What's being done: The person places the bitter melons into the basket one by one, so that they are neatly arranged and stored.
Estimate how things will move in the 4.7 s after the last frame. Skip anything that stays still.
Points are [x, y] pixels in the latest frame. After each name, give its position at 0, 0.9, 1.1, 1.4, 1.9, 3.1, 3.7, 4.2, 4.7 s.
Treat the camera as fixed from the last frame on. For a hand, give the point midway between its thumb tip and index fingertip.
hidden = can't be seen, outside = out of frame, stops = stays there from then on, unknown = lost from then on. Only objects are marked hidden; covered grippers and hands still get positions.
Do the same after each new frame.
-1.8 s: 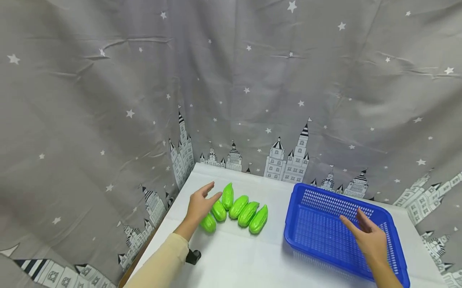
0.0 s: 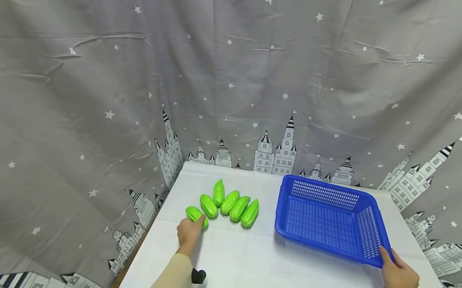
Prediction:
green bitter melon: [197, 217] [184, 190] [184, 184] [198, 182] [234, 168] [301, 180] [303, 197] [301, 200] [296, 194]
left hand: [192, 220] [179, 195] [178, 188] [189, 183] [222, 169] [285, 181] [286, 198] [289, 203] [289, 204]

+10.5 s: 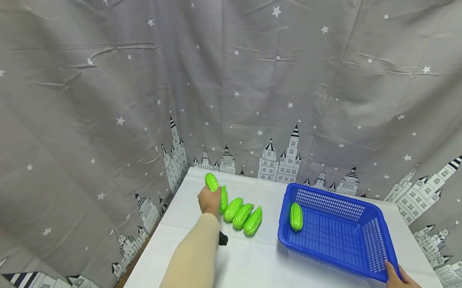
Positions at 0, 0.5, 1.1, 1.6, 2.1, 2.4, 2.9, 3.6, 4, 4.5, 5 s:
green bitter melon: [212, 184] [233, 175] [265, 172] [298, 181] [308, 200] [309, 208] [311, 220] [310, 217] [310, 216] [311, 220] [311, 222]
left hand: [209, 188] [230, 180] [260, 178] [291, 188] [301, 204] [300, 210] [298, 218] [300, 218] [300, 218] [300, 219] [304, 204]

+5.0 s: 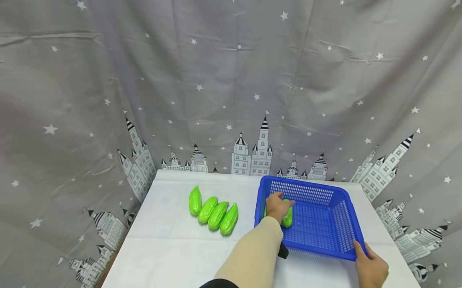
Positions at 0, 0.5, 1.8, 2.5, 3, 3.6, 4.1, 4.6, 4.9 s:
pointed green bitter melon: [195, 201] [195, 201] [195, 201] [195, 201] [194, 199] [191, 187] [205, 181] [254, 173] [279, 183]
left hand: [278, 198] [268, 185] [191, 175] [183, 196] [187, 206] [185, 194] [198, 188] [243, 179] [268, 186]

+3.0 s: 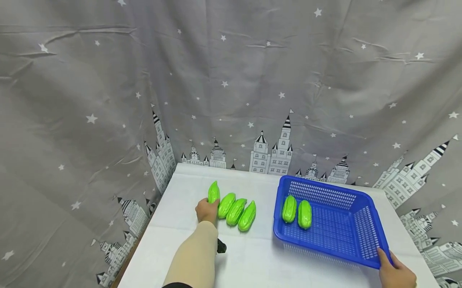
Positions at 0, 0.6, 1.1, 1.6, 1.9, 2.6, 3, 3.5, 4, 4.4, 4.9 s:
pointed green bitter melon: [214, 194] [212, 182] [226, 177] [275, 172] [301, 183] [324, 207] [319, 218] [322, 219] [325, 221] stops
left hand: [206, 200] [205, 188] [218, 183] [264, 177] [288, 186] [309, 211] [305, 219] unknown

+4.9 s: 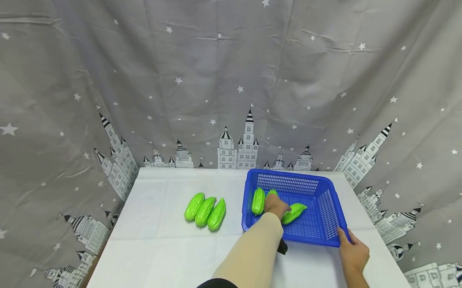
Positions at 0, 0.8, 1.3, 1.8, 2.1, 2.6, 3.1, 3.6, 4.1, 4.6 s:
green bitter melon: [194, 206] [194, 206] [194, 206] [194, 206] [194, 206] [194, 206] [188, 190] [206, 175] [257, 168] [283, 181]
left hand: [275, 206] [233, 168] [191, 172] [180, 188] [182, 201] [183, 208] [179, 192] [198, 176] [247, 168] [272, 180]

